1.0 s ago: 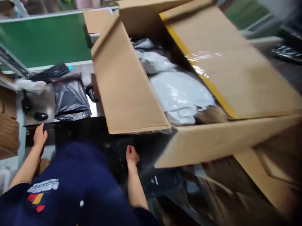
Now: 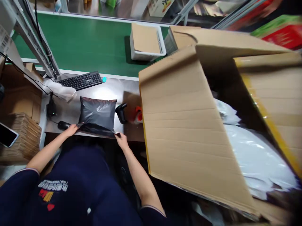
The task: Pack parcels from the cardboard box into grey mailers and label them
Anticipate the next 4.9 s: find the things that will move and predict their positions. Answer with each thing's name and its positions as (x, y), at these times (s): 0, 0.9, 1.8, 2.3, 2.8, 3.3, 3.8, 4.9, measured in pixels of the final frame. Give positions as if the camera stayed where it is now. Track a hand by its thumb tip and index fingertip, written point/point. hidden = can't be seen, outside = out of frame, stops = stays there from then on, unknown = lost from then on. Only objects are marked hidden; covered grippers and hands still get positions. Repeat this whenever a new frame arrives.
dark grey mailer bag: (97, 116) (100, 109) stops
white shipping label: hidden hidden outside outside (99, 63) (100, 118) (99, 111) (102, 105)
left hand: (80, 126)/(81, 128) (88, 111)/(85, 105) outside outside (101, 81)/(98, 83) (90, 118)/(87, 119) (90, 112)/(89, 114) unknown
right hand: (114, 134)/(112, 134) (110, 112)/(113, 108) unknown

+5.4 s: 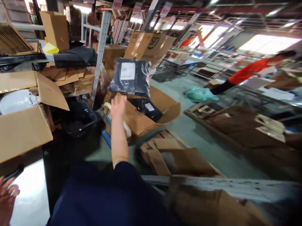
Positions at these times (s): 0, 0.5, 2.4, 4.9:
crumpled white parcel with purple dot: hidden hidden (36, 126) outside
right hand: (120, 96)/(118, 92) (56, 78)/(56, 74) (37, 131)/(38, 133) outside

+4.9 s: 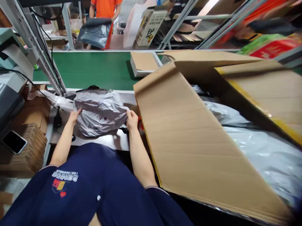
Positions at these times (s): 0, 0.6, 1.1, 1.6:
crumpled white parcel with purple dot: (100, 113) (100, 120) (101, 123) (101, 118)
left hand: (83, 109)/(81, 110) (78, 117)/(80, 111) (75, 108)/(76, 111) (96, 124)/(92, 113)
right hand: (127, 110)/(128, 115) (121, 121)/(121, 114) (123, 113)/(124, 112) (102, 119)/(105, 112)

